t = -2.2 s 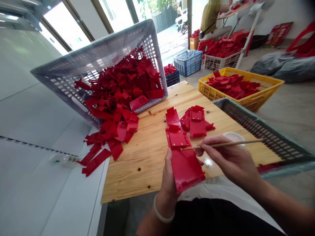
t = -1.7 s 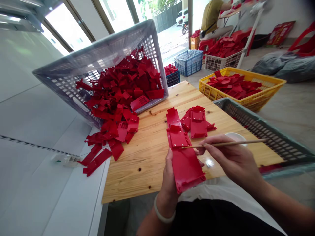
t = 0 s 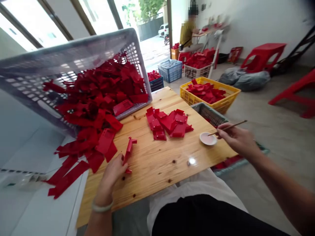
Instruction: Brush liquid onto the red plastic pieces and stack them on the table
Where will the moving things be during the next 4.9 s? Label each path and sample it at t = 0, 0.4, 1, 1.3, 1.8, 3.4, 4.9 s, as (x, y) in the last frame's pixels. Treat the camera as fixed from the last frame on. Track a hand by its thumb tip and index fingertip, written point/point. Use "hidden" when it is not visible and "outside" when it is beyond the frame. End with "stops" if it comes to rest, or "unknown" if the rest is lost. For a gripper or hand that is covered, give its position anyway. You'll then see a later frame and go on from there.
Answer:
thin wooden brush: (227, 128) (223, 131) (224, 130) (228, 131) (204, 156) (199, 150) (236, 126)
red plastic piece: (128, 154) (132, 150) (147, 153) (159, 162) hidden (167, 165) hidden
left hand: (126, 163)/(126, 160) (133, 155)/(131, 143) (141, 148)/(148, 142) (146, 151)/(161, 148) unknown
right hand: (217, 130)/(218, 130) (215, 134)/(217, 135) (216, 135)/(218, 137) (217, 134)/(213, 131) (182, 157)/(177, 154) (183, 151)/(179, 152) (219, 130)/(216, 128)

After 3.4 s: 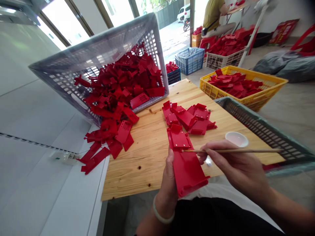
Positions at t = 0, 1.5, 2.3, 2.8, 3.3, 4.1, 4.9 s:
thin wooden brush: (230, 151) (284, 126) (259, 131) (265, 131) (263, 132) (257, 129) (232, 164)
red plastic piece: (123, 132) (124, 131) (151, 140) (169, 145) (173, 150) (173, 156) (183, 164)
left hand: (169, 147)/(187, 148) (126, 133)/(122, 132) (147, 143)/(148, 133) (167, 148)/(168, 138) (159, 141)/(179, 142) (163, 146)/(175, 143) (167, 147)/(173, 139)
right hand: (208, 150)/(204, 150) (255, 129)/(251, 127) (247, 129)/(250, 135) (249, 131)/(252, 135) (252, 136)/(253, 134) (248, 125)/(247, 126) (201, 161)/(194, 156)

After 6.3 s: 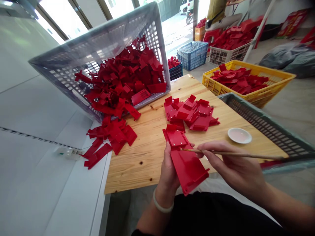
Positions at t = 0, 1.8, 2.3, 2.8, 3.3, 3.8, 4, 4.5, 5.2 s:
thin wooden brush: (231, 154) hidden hidden (278, 123) (269, 126) (268, 129) (294, 121) (247, 146) (232, 143)
red plastic piece: (132, 111) (129, 111) (141, 128) (147, 137) (165, 145) (174, 146) (180, 149) (183, 151) (183, 151)
left hand: (169, 140)/(192, 145) (134, 106)/(131, 107) (142, 129)/(140, 125) (153, 144)/(146, 135) (158, 136)/(168, 138) (162, 136)/(180, 139) (166, 137)/(187, 145) (174, 146)/(181, 138) (174, 145)/(180, 138)

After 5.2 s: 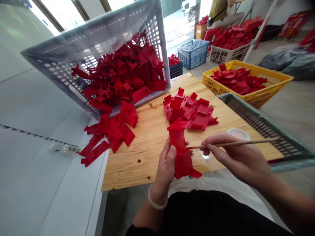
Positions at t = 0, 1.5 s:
thin wooden brush: (231, 144) (228, 133)
red plastic piece: (182, 150) (169, 139)
left hand: (173, 144)/(179, 137) (156, 129)/(170, 130)
right hand: (207, 146)/(203, 146) (214, 133)/(209, 135)

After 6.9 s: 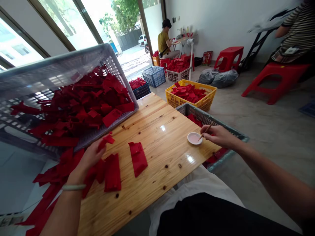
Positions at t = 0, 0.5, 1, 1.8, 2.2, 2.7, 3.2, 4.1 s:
thin wooden brush: (205, 132) (207, 127) (211, 123) (180, 145) (179, 147) (181, 148) (179, 155) (181, 155)
red plastic piece: (105, 142) (132, 164) (140, 168) (159, 175) (158, 175) (157, 174) (157, 173) (158, 166)
left hand: (111, 149)/(110, 142) (123, 156)/(137, 151) unknown
right hand: (202, 135)/(201, 135) (199, 129)/(203, 133) (200, 127)/(201, 129) (169, 149)/(167, 150) (167, 150)/(166, 152) (170, 153)/(167, 153) (165, 159)/(160, 158) (170, 158)/(165, 156)

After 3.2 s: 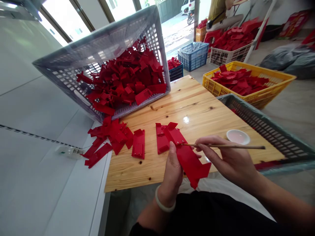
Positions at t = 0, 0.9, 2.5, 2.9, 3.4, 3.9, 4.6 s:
thin wooden brush: (223, 146) (225, 147) hidden (263, 127) (260, 132) (221, 137) (227, 136)
red plastic piece: (188, 156) (188, 150) (205, 121) stops
red plastic piece: (162, 138) (162, 138) (165, 139) (168, 142) (182, 154) (185, 156) (186, 156)
left hand: (170, 141)/(191, 146) (172, 135)/(193, 144) (167, 137)/(164, 133) (161, 133)/(171, 133) (169, 137)/(185, 142) (174, 139)/(179, 136) (170, 140)/(190, 145)

